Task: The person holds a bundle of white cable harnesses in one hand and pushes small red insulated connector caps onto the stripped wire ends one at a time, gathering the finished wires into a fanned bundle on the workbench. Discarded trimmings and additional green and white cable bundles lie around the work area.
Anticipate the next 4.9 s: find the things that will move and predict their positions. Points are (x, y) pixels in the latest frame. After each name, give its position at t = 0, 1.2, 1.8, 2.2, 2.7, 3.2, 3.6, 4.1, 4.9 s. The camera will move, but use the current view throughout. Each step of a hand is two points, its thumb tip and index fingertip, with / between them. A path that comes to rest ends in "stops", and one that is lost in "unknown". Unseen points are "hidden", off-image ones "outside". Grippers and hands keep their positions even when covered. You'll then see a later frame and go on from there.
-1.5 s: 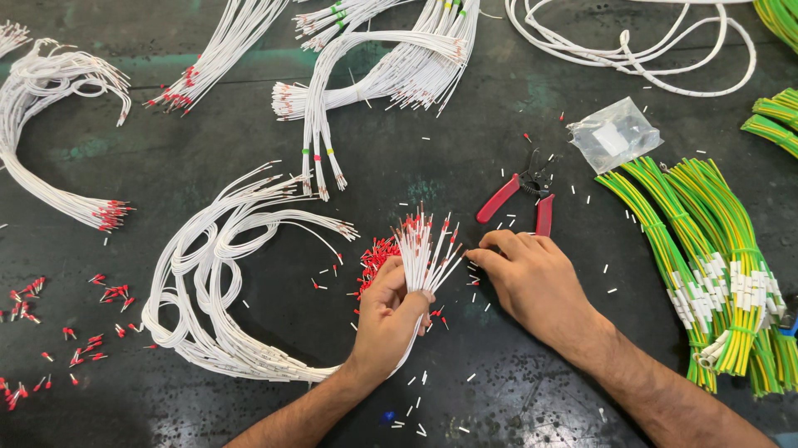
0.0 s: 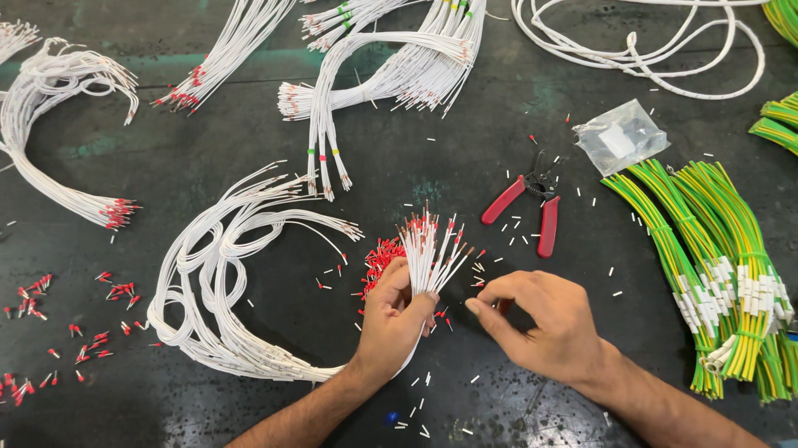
right hand: (475, 307)/(489, 298) (475, 284)/(476, 272) (477, 298)/(470, 276) (484, 298)/(478, 279) (481, 292)/(484, 279) (489, 268)/(482, 248) (507, 252)/(499, 239) stops

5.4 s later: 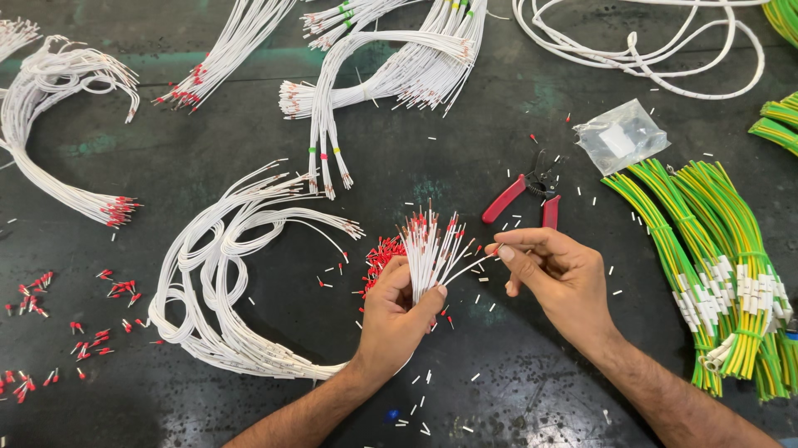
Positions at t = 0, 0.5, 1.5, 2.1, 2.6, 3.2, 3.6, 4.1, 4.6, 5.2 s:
small red connector cap: hidden hidden hidden hidden hidden hidden (491, 249) (489, 254) (487, 255) (485, 268)
right hand: (509, 253)/(500, 240) (508, 255)/(499, 241) (482, 267)/(484, 257) (500, 269)/(492, 257) (504, 267)/(504, 262) (498, 255)/(493, 237) (508, 251)/(499, 241) (508, 253)/(496, 245) (506, 256)/(494, 248) (494, 273)/(492, 262)

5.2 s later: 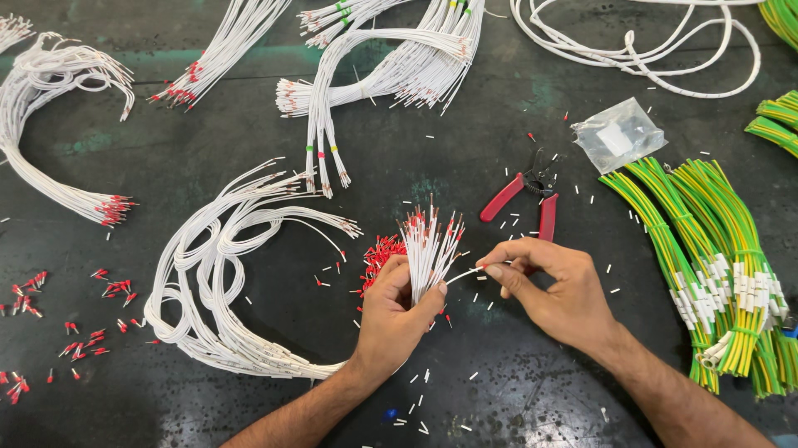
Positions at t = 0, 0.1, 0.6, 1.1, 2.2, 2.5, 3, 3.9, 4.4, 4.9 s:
small red connector cap: (483, 266) (482, 269) (453, 238) (469, 250) (466, 249) (468, 249) hidden hidden hidden hidden
small red connector cap: hidden hidden hidden hidden hidden (458, 309) (458, 309) (458, 309) (458, 309) (464, 291)
left hand: (443, 288)/(442, 284) (443, 287)/(442, 283) (422, 285)/(424, 269) (421, 285)/(428, 290) (439, 292)/(435, 288) stops
right hand: (492, 271)/(490, 260) (490, 273)/(489, 261) (463, 295)/(468, 280) (455, 334)/(449, 317) (460, 320)/(461, 306) (469, 290)/(467, 272) (477, 282)/(469, 269) (491, 260)/(481, 249) (468, 299)/(463, 286) (468, 320)/(466, 306)

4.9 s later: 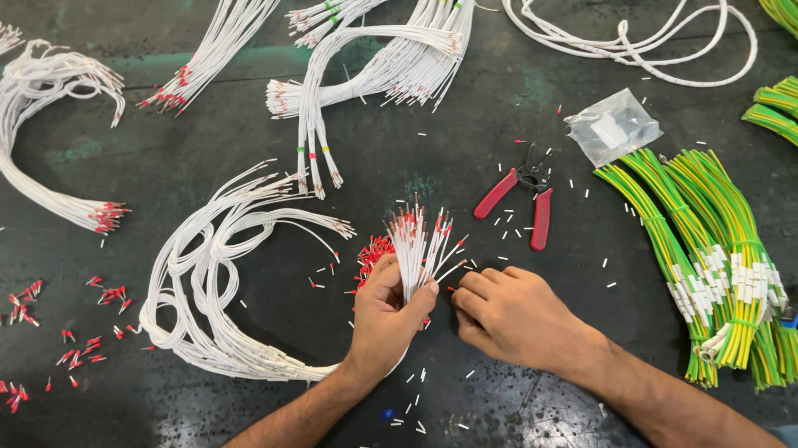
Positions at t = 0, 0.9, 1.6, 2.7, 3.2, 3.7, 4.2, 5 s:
small red connector cap: (460, 289) (471, 256) (469, 256) (471, 258) (471, 258) (481, 251) (472, 261) (474, 259)
left hand: (433, 287)/(432, 284) (436, 288)/(434, 285) (436, 288)/(434, 284) (441, 297)/(441, 290) (446, 301)/(444, 292) (443, 297)/(441, 289) (439, 293)/(436, 289) (439, 291)/(437, 287)
right hand: (465, 318)/(462, 304) (484, 265)/(481, 254) (483, 267)/(481, 256) (483, 265)/(483, 256) (484, 263)/(482, 254) (495, 256)/(492, 247) (488, 264)/(486, 256) (490, 263)/(487, 255)

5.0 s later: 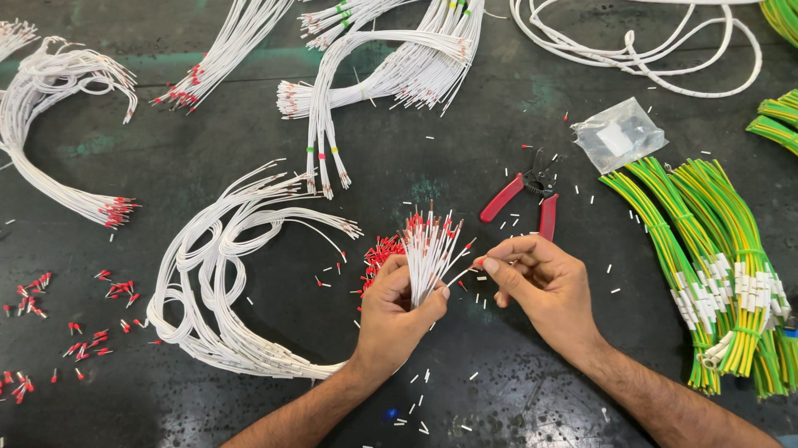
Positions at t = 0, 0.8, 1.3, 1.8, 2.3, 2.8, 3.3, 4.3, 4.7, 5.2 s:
small red connector cap: (479, 263) (476, 265) (477, 265) (476, 268) (470, 273) (461, 266) (455, 263) (466, 249) stops
left hand: (444, 293)/(442, 289) (445, 296)/(443, 291) (447, 299)/(447, 292) (446, 297)/(444, 290) (442, 292)/(440, 289) (436, 288)/(434, 283) (428, 287)/(430, 284) (432, 289)/(433, 277) (434, 298)/(431, 284) (439, 297)/(437, 286)
right hand: (494, 266)/(492, 259) (493, 268)/(491, 261) (492, 269)/(489, 258) (489, 274)/(484, 262) (478, 276)/(472, 269) (474, 279)/(476, 267) (460, 303)/(460, 291) (463, 299)/(464, 286) (462, 297)/(466, 285) (501, 248)/(496, 237)

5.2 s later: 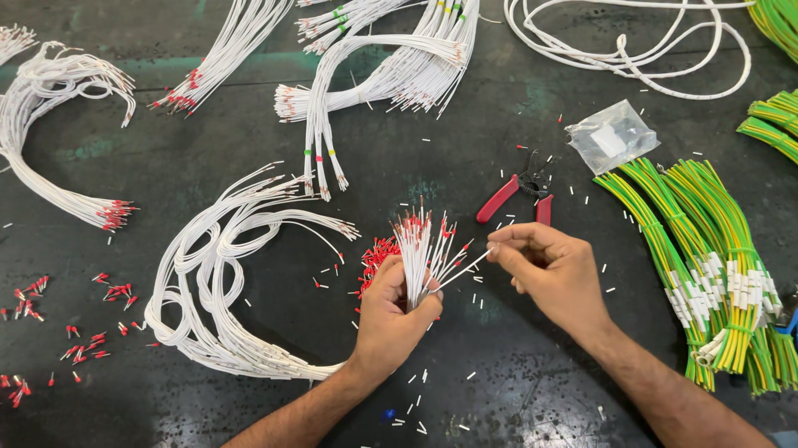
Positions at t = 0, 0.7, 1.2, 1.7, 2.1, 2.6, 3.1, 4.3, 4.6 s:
left hand: (437, 298)/(434, 287) (437, 293)/(432, 286) (438, 291)/(434, 285) (438, 291)/(433, 285) (437, 290)/(433, 284) (441, 294)/(439, 287) (442, 293)/(440, 286) (422, 279)/(420, 273) (410, 278)/(420, 286)
right hand: (497, 249)/(492, 238) (490, 263)/(479, 255) (482, 268)/(474, 262) (474, 281)/(478, 273) (493, 259)/(495, 249) (515, 236)/(506, 226) (513, 238)/(506, 231) (453, 316)/(450, 301) (453, 335)/(433, 316)

